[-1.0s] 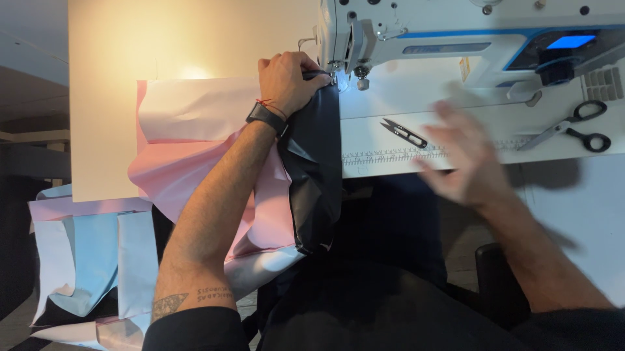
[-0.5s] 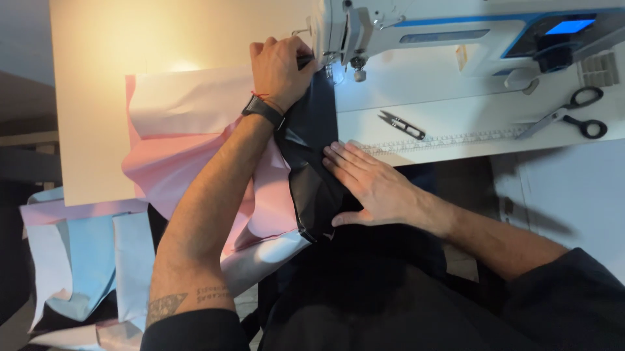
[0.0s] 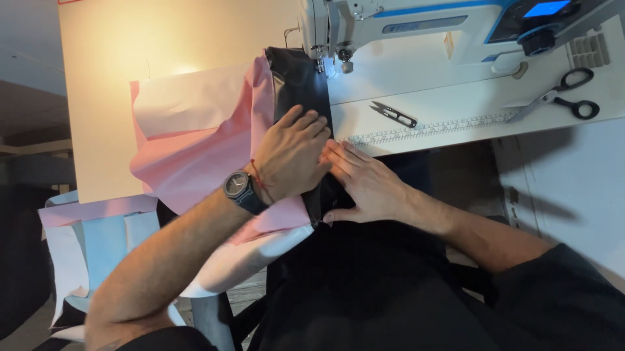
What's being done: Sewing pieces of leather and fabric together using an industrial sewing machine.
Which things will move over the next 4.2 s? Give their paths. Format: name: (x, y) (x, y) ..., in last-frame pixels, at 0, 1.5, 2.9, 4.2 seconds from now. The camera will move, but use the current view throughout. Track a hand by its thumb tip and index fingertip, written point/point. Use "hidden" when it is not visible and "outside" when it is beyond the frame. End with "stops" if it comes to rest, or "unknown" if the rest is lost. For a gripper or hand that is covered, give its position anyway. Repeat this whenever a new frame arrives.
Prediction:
pink, white and black leather piece: (249, 156) (257, 146) (253, 137) (259, 148)
left hand: (321, 155)/(320, 134) (309, 186)/(307, 183) (307, 138)/(317, 80) (315, 50)/(308, 42)
right hand: (326, 219)/(328, 159) (338, 157)/(336, 178) (348, 162)/(336, 155) (345, 175)/(334, 164)

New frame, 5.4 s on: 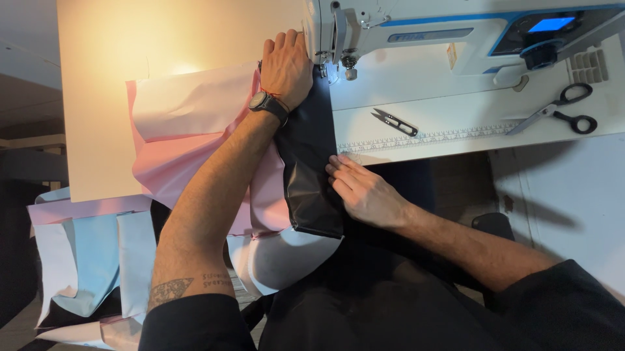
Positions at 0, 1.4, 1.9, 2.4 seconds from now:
pink, white and black leather piece: (252, 164) (252, 138) (251, 127) (253, 135)
right hand: (341, 188)/(334, 179) (342, 170)/(333, 144) (337, 159)/(335, 139) (342, 158)/(337, 134)

